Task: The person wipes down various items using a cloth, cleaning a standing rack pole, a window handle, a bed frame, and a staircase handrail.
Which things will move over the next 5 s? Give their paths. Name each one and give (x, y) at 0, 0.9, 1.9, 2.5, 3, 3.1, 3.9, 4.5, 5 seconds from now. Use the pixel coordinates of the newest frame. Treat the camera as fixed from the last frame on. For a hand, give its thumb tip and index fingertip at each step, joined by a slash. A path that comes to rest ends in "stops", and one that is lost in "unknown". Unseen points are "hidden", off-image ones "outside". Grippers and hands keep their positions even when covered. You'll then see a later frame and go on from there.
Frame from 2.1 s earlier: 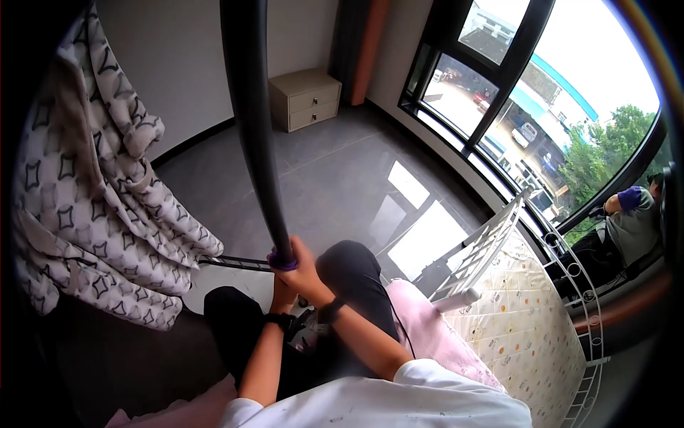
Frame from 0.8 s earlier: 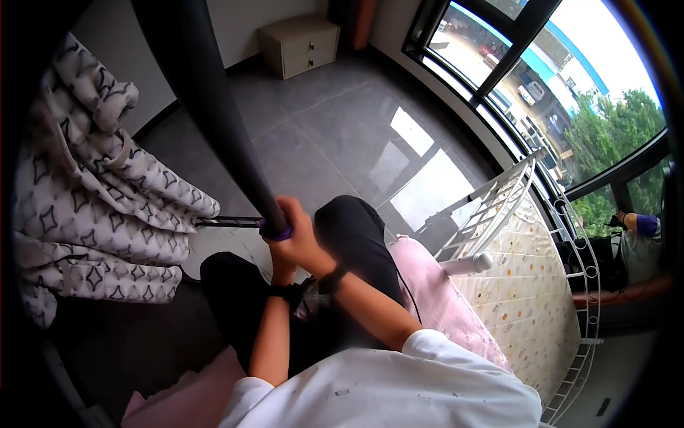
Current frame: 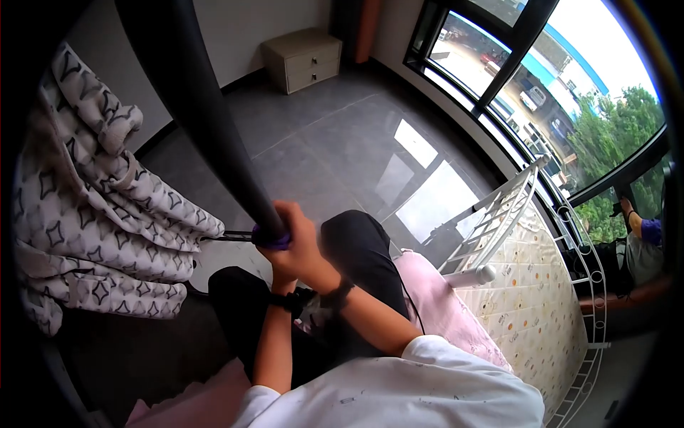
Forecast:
purple cleaning cloth: (271, 240) (272, 248) (279, 238) (279, 241) (281, 248) (293, 257) (293, 240) (275, 244) (287, 260)
black metal clothes rack: (237, 177) (231, 187) (266, 178) (266, 172) (269, 184) (286, 176) (312, 170) (284, 171) (305, 191)
right hand: (259, 238)/(270, 203) (259, 248)/(269, 218) (265, 242)/(275, 205) (272, 242)/(285, 204) (272, 249)/(284, 220) (285, 258)/(297, 236) (279, 245)/(297, 212) (266, 242)/(289, 197) (282, 258)/(293, 235)

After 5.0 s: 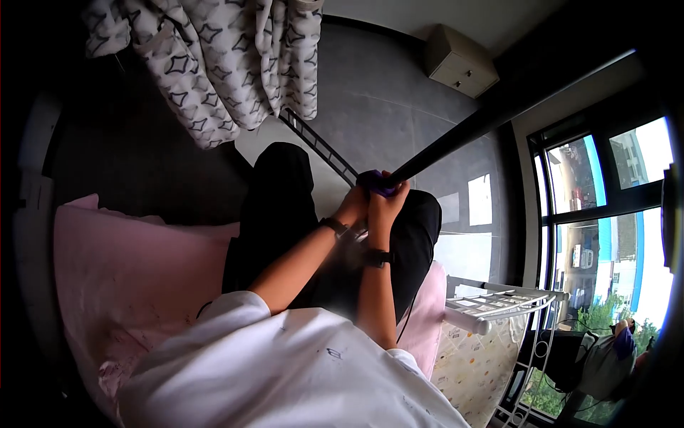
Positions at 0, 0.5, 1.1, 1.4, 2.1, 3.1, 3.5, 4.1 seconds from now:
purple cleaning cloth: (375, 183) (381, 176) (388, 173) (370, 182) (374, 182) (387, 173) (375, 183) (384, 177)
black metal clothes rack: (438, 150) (437, 155) (442, 147) (426, 153) (426, 155) (438, 145) (423, 152) (434, 146)
left hand: (392, 196)/(391, 180) (387, 202)/(386, 189) (387, 198)/(389, 177) (374, 204)/(367, 199) (372, 199)/(366, 197) (369, 179)/(371, 173) (368, 188)/(367, 187) (371, 179)/(374, 184)
right hand: (373, 178)/(395, 170) (380, 169)/(399, 160) (388, 163)/(413, 153) (368, 177)/(387, 170) (373, 177)/(384, 174) (390, 167)/(421, 157) (375, 179)/(401, 171) (387, 172)/(410, 164)

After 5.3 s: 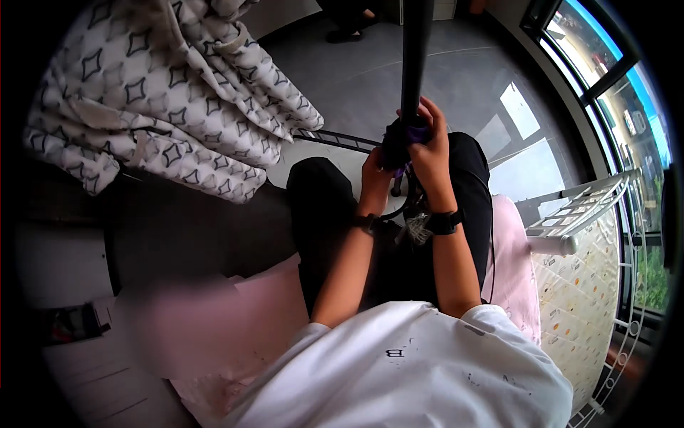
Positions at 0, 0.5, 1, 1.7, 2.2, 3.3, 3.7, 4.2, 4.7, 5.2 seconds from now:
purple cleaning cloth: (404, 139) (410, 145) (401, 167) (371, 208) (373, 199) (380, 205) (404, 197) (302, 176) (269, 163) (268, 138)
black metal clothes rack: (413, 80) (386, 91) (338, 100) (291, 190) (277, 182) (314, 187) (313, 167) (313, 167) (254, 119) (259, 117)
left hand: (398, 156)/(394, 148) (412, 164)/(393, 142) (390, 180)/(380, 160) (376, 214)/(363, 200) (345, 198)/(338, 190) (383, 223)/(371, 204) (386, 224)/(387, 212) (287, 190)/(281, 175) (256, 158)/(254, 150) (239, 134)/(247, 121)
right hand: (407, 135)/(421, 99) (416, 136)/(418, 130) (404, 157)/(409, 136) (375, 208)/(366, 191) (375, 197)/(371, 174) (403, 189)/(393, 162) (432, 162)/(425, 151) (340, 156)/(336, 145) (276, 155)/(275, 145) (271, 142)/(273, 121)

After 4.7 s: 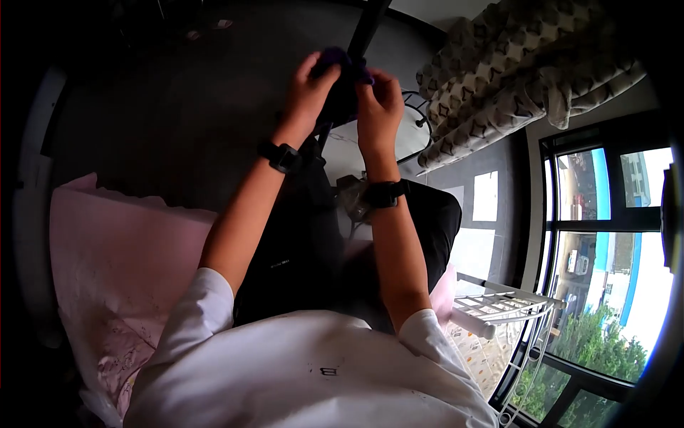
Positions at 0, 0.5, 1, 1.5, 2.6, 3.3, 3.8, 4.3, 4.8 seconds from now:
purple cleaning cloth: (342, 80) (363, 61) (389, 117) (389, 141) (445, 154) (399, 140) (434, 152) (541, 117) outside
black metal clothes rack: (361, 37) (363, 40) (400, 68) (414, 76) (478, 99) (423, 89) outside stops
left hand: (337, 65)/(335, 58) (345, 34)/(354, 32) (377, 95)/(389, 93) (380, 120)/(382, 110) (465, 161)/(445, 147) (407, 126)/(404, 125) (435, 141)/(432, 143) (540, 99)/(526, 98) outside
right hand: (361, 79)/(366, 71) (368, 66)/(383, 54) (387, 126)/(411, 108) (388, 153)/(412, 126) (435, 168)/(449, 160) (400, 148)/(411, 144) (440, 154)/(444, 151) (548, 133)/(550, 127) (490, 0)/outside

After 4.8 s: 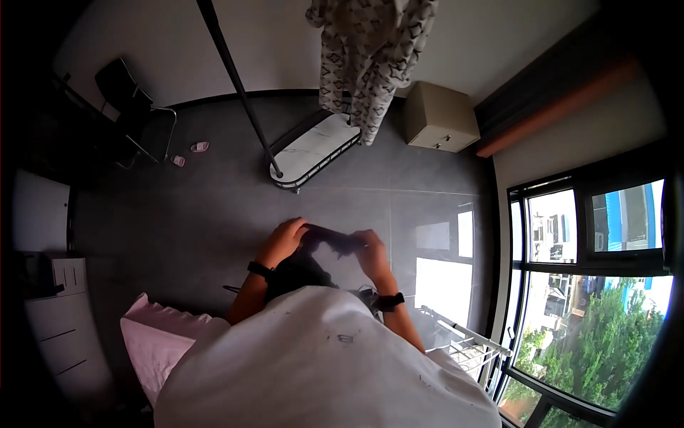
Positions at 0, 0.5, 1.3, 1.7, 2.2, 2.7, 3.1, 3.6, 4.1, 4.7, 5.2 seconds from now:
purple cleaning cloth: (331, 240) (247, 64) (290, 25) (317, 36) (347, 90) (364, 64) (334, 36) (346, 23) (351, 44) (371, 85) (401, 83)
black metal clothes rack: (244, 98) (244, 98) (244, 98) (244, 98) (367, 62) (450, 108) (477, 77) (439, 48) (310, 40) (383, 62) (433, 74)
left hand: (307, 230)/(305, 224) (228, 54)/(224, 50) (276, 10)/(264, 7) (307, 34)/(298, 29) (341, 100)/(351, 81) (320, 98)/(334, 73) (308, 52)/(306, 34) (336, 40)/(338, 34) (344, 70)/(352, 79) (353, 87)/(357, 85) (406, 55)/(415, 61)
right hand: (356, 245)/(353, 236) (270, 78)/(272, 59) outside (325, 4)/outside (349, 74)/(353, 65) (414, 51)/(426, 40) (384, 24)/(390, 11) (360, 4)/outside outside (399, 85)/(401, 89) (427, 94)/(426, 98)

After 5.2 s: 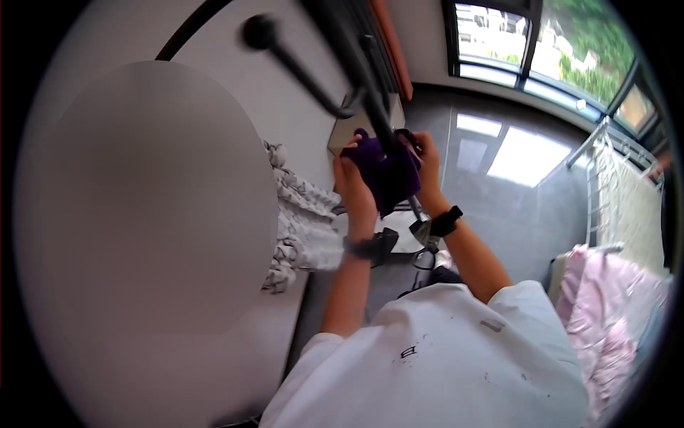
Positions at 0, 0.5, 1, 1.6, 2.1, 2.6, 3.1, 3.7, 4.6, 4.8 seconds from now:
purple cleaning cloth: (385, 171) (396, 162) (414, 137) outside (228, 29) (256, 64) (289, 149) (477, 183) (540, 60) (542, 45)
black metal clothes rack: (379, 123) (376, 134) (358, 88) (358, 88) (389, 77) (444, 17) (380, 148) stops
left hand: (344, 157)/(353, 144) (375, 143)/(391, 144) (405, 192)/(392, 191) (229, 17)/(213, 28) (248, 63)/(264, 70) (289, 106)/(297, 106) (327, 173)/(326, 174) (461, 209)/(461, 207) (520, 49)/(519, 49) (525, 30)/(525, 31)
right hand: (402, 138)/(405, 140) (402, 147)/(406, 146) (426, 84)/(432, 82) unknown

